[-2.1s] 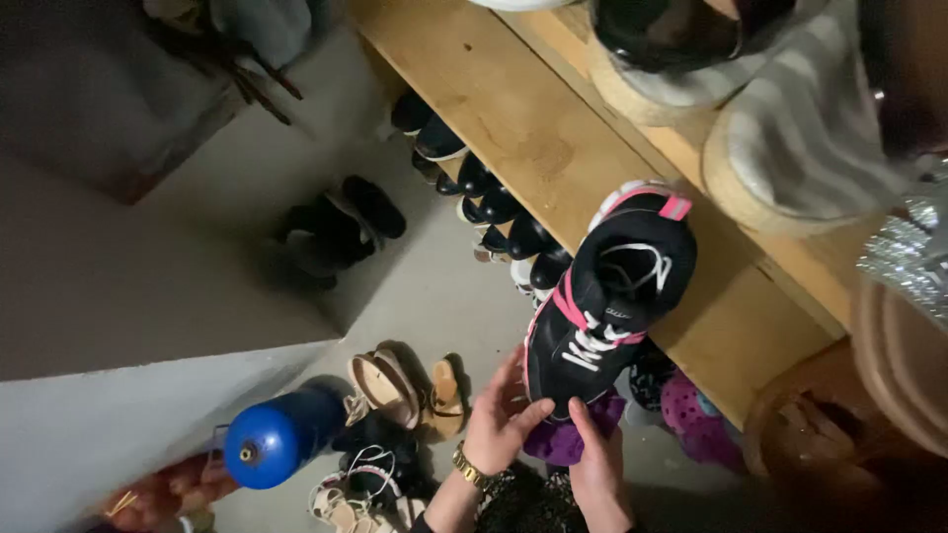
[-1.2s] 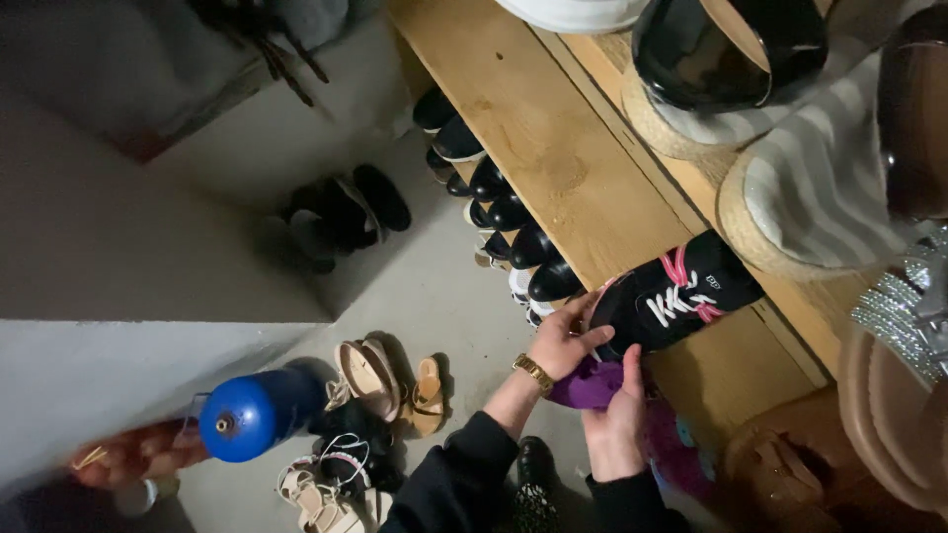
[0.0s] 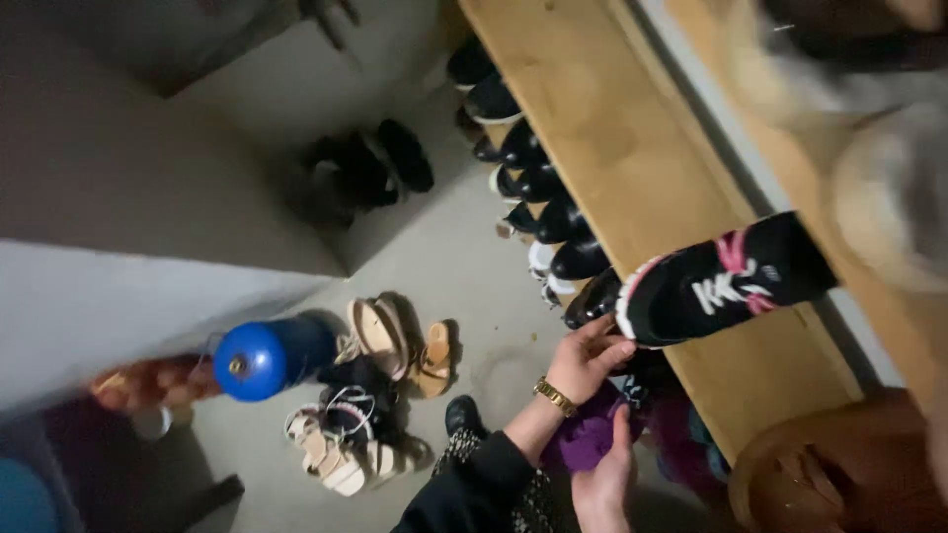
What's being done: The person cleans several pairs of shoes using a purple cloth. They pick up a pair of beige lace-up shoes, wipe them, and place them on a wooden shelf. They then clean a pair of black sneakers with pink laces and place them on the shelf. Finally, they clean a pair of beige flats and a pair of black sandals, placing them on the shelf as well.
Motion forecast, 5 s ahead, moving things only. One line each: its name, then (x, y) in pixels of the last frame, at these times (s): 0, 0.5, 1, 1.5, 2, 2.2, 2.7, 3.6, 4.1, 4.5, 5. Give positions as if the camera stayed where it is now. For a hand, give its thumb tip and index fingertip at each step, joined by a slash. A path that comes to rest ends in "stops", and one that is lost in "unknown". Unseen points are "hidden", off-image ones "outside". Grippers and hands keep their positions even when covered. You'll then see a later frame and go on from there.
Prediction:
black sneaker with pink trim: (723, 284) (720, 312) hidden hidden hidden hidden hidden hidden hidden hidden hidden
purple cloth: (584, 434) (551, 457) (488, 486) (475, 496) (465, 493) (471, 483) (470, 474) (477, 478) (494, 439) (490, 419) (483, 400)
beige lace-up sandal: (329, 456) (329, 456) (329, 456) (329, 456) (329, 456) (325, 445) (334, 436) (339, 474) (341, 526) (379, 527) (342, 507)
left hand: (626, 347)/(622, 314) (536, 387)/(538, 368) (438, 463)/(445, 471) (424, 470)/(429, 475) (416, 471)/(393, 461) (412, 472)/(382, 455) (397, 453)/(389, 441) (412, 463)/(400, 460) (421, 487)/(418, 476) outside/(462, 475) (432, 512)/(453, 472)
right hand: (626, 411)/(604, 394) (562, 421)/(550, 409) (490, 460)/(486, 453) (471, 473)/(477, 464) (463, 476)/(465, 466) (470, 469)/(474, 462) (470, 461)/(478, 452) (473, 463)/(478, 458) (489, 464)/(500, 459) (488, 450)/(492, 437) (463, 435)/(467, 410)

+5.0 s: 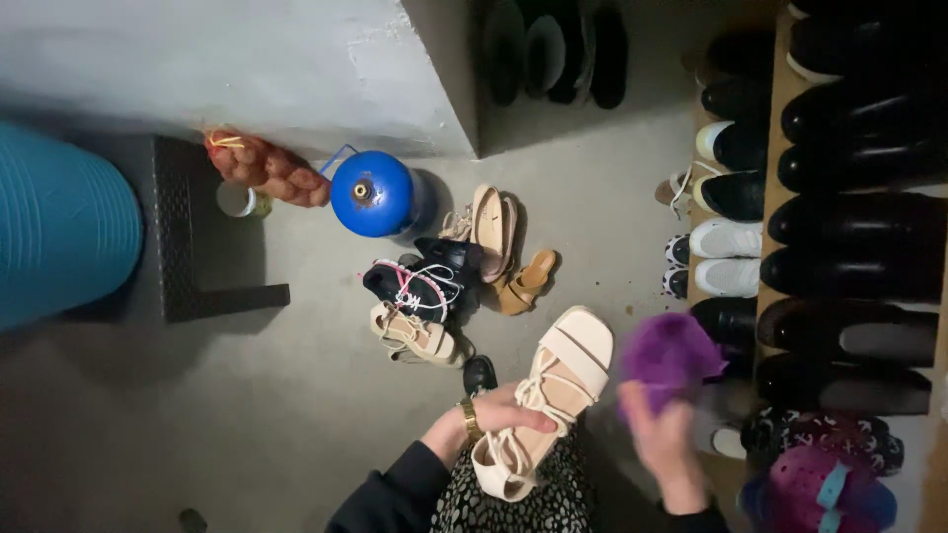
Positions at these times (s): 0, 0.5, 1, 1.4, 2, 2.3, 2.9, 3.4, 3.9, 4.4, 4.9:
purple cloth: (670, 357) (564, 324) (626, 362) (535, 313) (541, 335) (569, 352) (747, 430) (762, 408) (548, 428) (553, 384) (615, 425)
beige lace-up sandal: (545, 400) (550, 414) (542, 389) (530, 420) (530, 414) (535, 429) (521, 390) (497, 372) (509, 372) (536, 433) (567, 449)
left hand: (550, 430)/(567, 399) (559, 430)/(566, 384) (550, 409)/(547, 363) (550, 412)/(546, 367) (546, 403)/(537, 366) (526, 381)/(544, 385) (520, 379)/(531, 360) (500, 357)/(501, 349) (481, 344)/(507, 348) (511, 357)/(541, 359) (499, 324)/(554, 325)
right hand: (627, 379)/(638, 355) (577, 369)/(582, 331) (610, 391)/(613, 376) (537, 350)/(541, 307) (566, 369)/(568, 331) (591, 380)/(585, 365) (771, 440)/(837, 428) (842, 431)/(867, 412) (536, 458)/(541, 429) (539, 415)/(550, 384) (616, 409)/(602, 416)

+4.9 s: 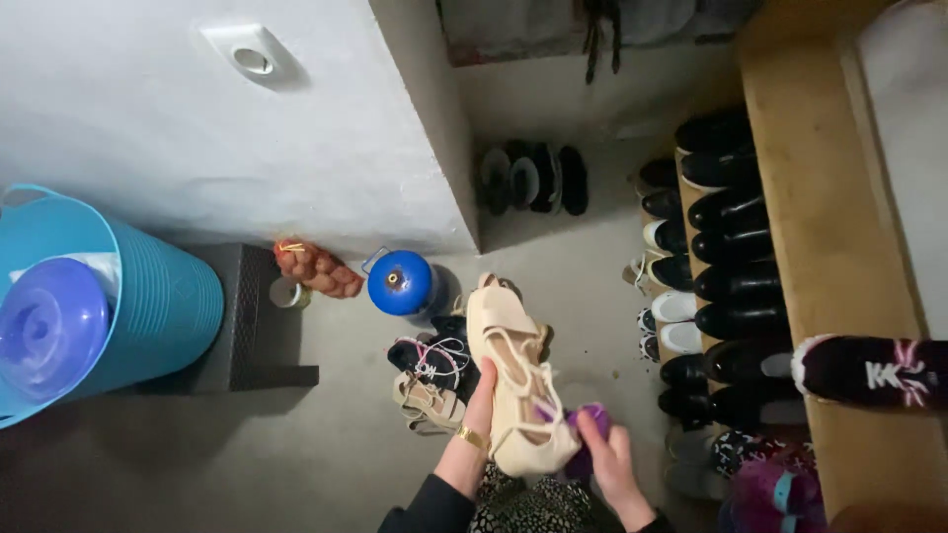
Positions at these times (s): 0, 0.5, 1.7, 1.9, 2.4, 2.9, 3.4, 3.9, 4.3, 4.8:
purple cloth: (584, 432) (544, 390) (598, 432) (628, 434) (685, 422) (709, 401) (669, 382) (651, 310) (640, 297) (640, 309)
beige lace-up sandal: (515, 378) (521, 357) (594, 364) (626, 362) (696, 350) (716, 337) (705, 262) (713, 149) (773, 63) (814, 55)
left hand: (485, 359)/(527, 359) (499, 336)/(542, 339) (519, 385)/(530, 330) (491, 304)/(517, 307) (574, 323)/(577, 321) (582, 335)/(583, 337) (587, 306)/(588, 301) (606, 223)/(604, 223) (663, 150)/(656, 153) (728, 125)/(715, 133)
right hand: (581, 418)/(573, 427) (554, 407)/(551, 369) (647, 404)/(647, 391) (673, 403)/(688, 385) (713, 381)/(732, 365) (723, 361)/(737, 349) (686, 335)/(676, 350) (665, 278)/(656, 284) (655, 268)/(646, 278) (663, 284)/(652, 298)

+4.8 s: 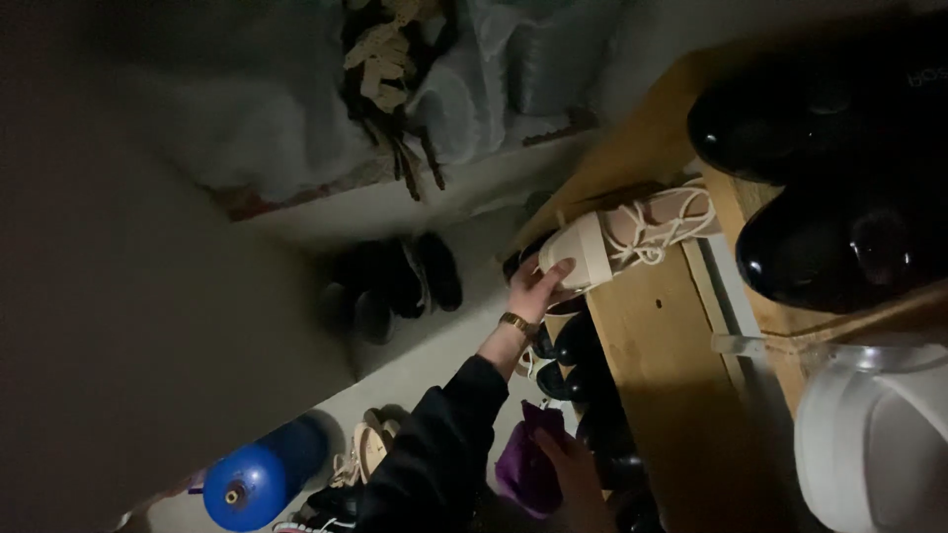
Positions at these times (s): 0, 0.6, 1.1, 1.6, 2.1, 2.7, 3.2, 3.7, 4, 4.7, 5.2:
purple cloth: (527, 463) (530, 465) (543, 480) (543, 473) (542, 513) outside outside outside outside outside outside
beige lace-up sandal: (625, 240) (632, 236) (643, 232) (622, 246) stops
left hand: (567, 263)/(561, 256) (572, 268)/(532, 247) (613, 274)/(576, 243) (544, 349)/(522, 333) (485, 455)/(483, 441) outside outside outside outside outside/(374, 531) outside
right hand: (545, 432)/(540, 435) (550, 436)/(548, 446) (562, 446)/(558, 451) (560, 445)/(552, 445) (549, 479)/(543, 471) outside outside outside outside outside outside

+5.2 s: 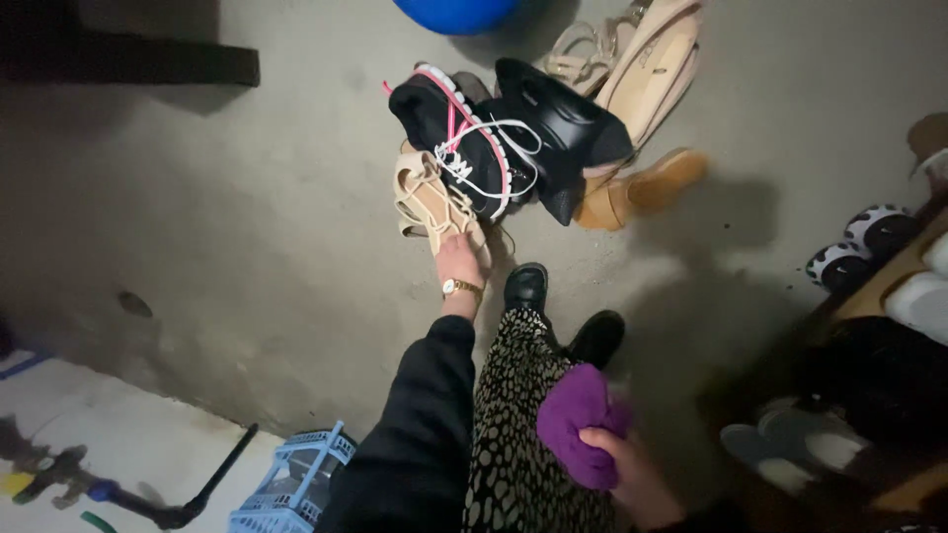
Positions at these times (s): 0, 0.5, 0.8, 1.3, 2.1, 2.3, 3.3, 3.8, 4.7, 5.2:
purple cloth: (581, 425) (594, 451) (628, 482) outside outside outside outside outside outside outside
beige lace-up sandal: (440, 210) (463, 262) (514, 305) (659, 446) outside outside outside outside outside outside
left hand: (473, 250)/(467, 233) (518, 330)/(491, 291) (575, 402)/(541, 349) outside outside outside outside outside outside outside
right hand: (589, 433)/(580, 414) (600, 456)/(598, 415) (634, 487)/(621, 450) outside/(709, 521) outside outside outside outside outside outside

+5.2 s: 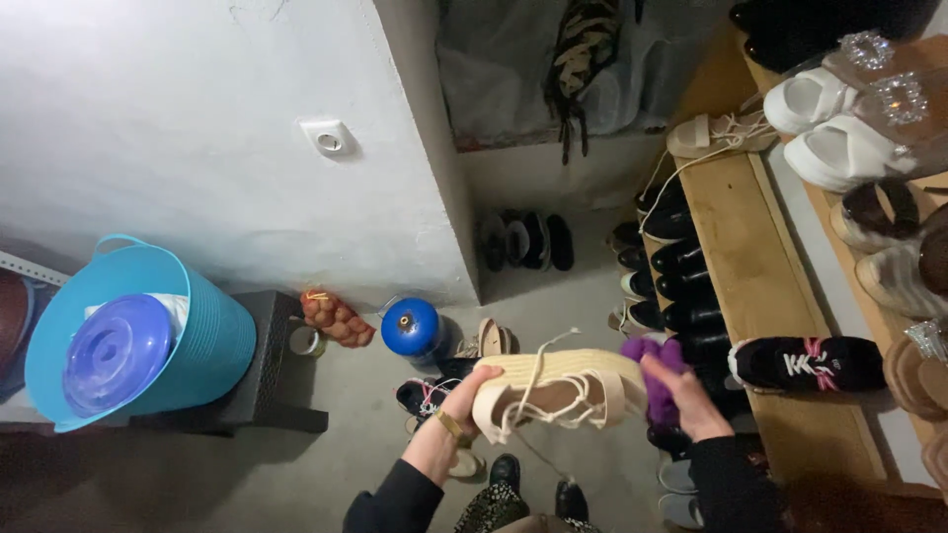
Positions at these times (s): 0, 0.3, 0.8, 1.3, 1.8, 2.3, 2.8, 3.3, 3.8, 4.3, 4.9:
purple cloth: (656, 375) (615, 423) (603, 399) (546, 415) (597, 391) (565, 404) (588, 410) (580, 445) (576, 403) (587, 391) (587, 396)
beige lace-up sandal: (560, 389) (537, 381) (510, 356) (506, 344) (502, 355) (517, 359) (522, 369) (524, 361) (516, 343) (515, 353) (504, 345)
left hand: (497, 366)/(514, 370) (460, 334)/(490, 334) (504, 356)/(527, 344) (517, 364)/(527, 349) (499, 358)/(519, 348) (517, 365)/(536, 356) (520, 371)/(536, 363) (526, 368)/(536, 354) (520, 359)/(540, 348) (513, 356)/(535, 343) (506, 346)/(508, 336)
right hand: (652, 359)/(649, 351) (598, 425)/(588, 396) (587, 382)/(583, 393) (536, 428)/(535, 390) (593, 402)/(591, 373) (553, 406)/(556, 392) (579, 414)/(569, 397) (583, 454)/(561, 428) (548, 426)/(538, 401) (588, 381)/(581, 364) (579, 411)/(585, 385)

